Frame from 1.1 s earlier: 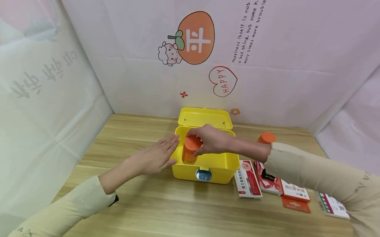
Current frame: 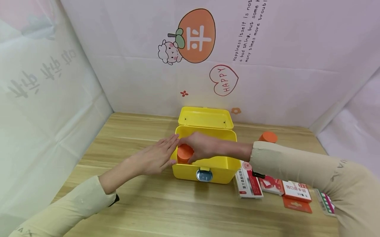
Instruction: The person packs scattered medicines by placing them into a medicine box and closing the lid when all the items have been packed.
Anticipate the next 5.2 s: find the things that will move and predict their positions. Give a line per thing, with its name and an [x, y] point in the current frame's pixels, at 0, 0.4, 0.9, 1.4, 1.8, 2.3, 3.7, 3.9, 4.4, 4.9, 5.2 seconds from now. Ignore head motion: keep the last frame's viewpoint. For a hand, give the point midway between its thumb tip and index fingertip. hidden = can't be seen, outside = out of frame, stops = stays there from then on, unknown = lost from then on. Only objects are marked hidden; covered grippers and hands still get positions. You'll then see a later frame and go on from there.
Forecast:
right hand: [186, 156] [184, 158] [183, 160] [183, 160] [188, 156] [199, 148] [220, 143] [222, 142] [227, 143] [235, 140] [242, 138]

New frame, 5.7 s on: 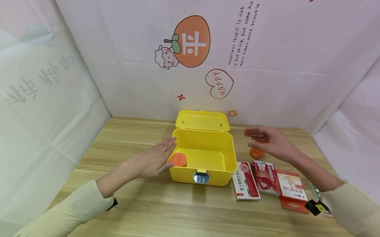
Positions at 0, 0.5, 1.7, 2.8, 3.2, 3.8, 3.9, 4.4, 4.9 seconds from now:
right hand: [249, 137] [258, 136] [266, 137] [266, 141] [267, 141] [270, 140] stops

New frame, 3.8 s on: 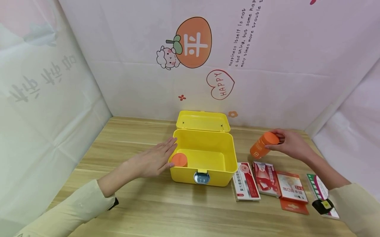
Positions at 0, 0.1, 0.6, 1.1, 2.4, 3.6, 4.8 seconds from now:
orange medicine bottle: [264, 145] [263, 145] [261, 144] [262, 144] [259, 145] [252, 144] [240, 144]
right hand: [270, 140] [270, 140] [269, 140] [269, 139] [267, 140] [259, 139] [247, 140]

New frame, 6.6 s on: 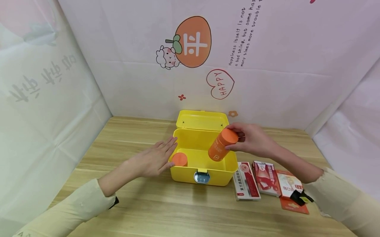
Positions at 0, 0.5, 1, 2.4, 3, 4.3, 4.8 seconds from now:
orange medicine bottle: [223, 145] [218, 144] [214, 143] [202, 146] [197, 147] [188, 145] [185, 145]
right hand: [228, 141] [224, 140] [219, 140] [206, 144] [201, 144] [190, 144] [187, 146]

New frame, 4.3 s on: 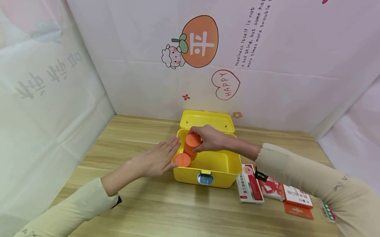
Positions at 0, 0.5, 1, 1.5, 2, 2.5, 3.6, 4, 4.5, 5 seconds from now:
orange medicine bottle: [192, 145] [189, 146] [187, 147] stops
right hand: [194, 145] [191, 147] [188, 149] [186, 148] [185, 148] [186, 147] [203, 142] [214, 142] [227, 146] [244, 148]

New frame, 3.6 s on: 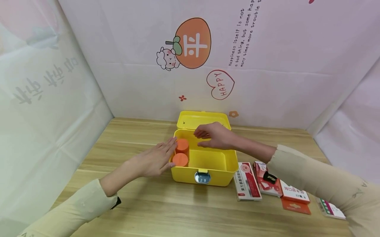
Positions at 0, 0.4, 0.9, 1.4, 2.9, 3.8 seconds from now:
right hand: [200, 141] [210, 141] [223, 144] [239, 145] [278, 169] [313, 179]

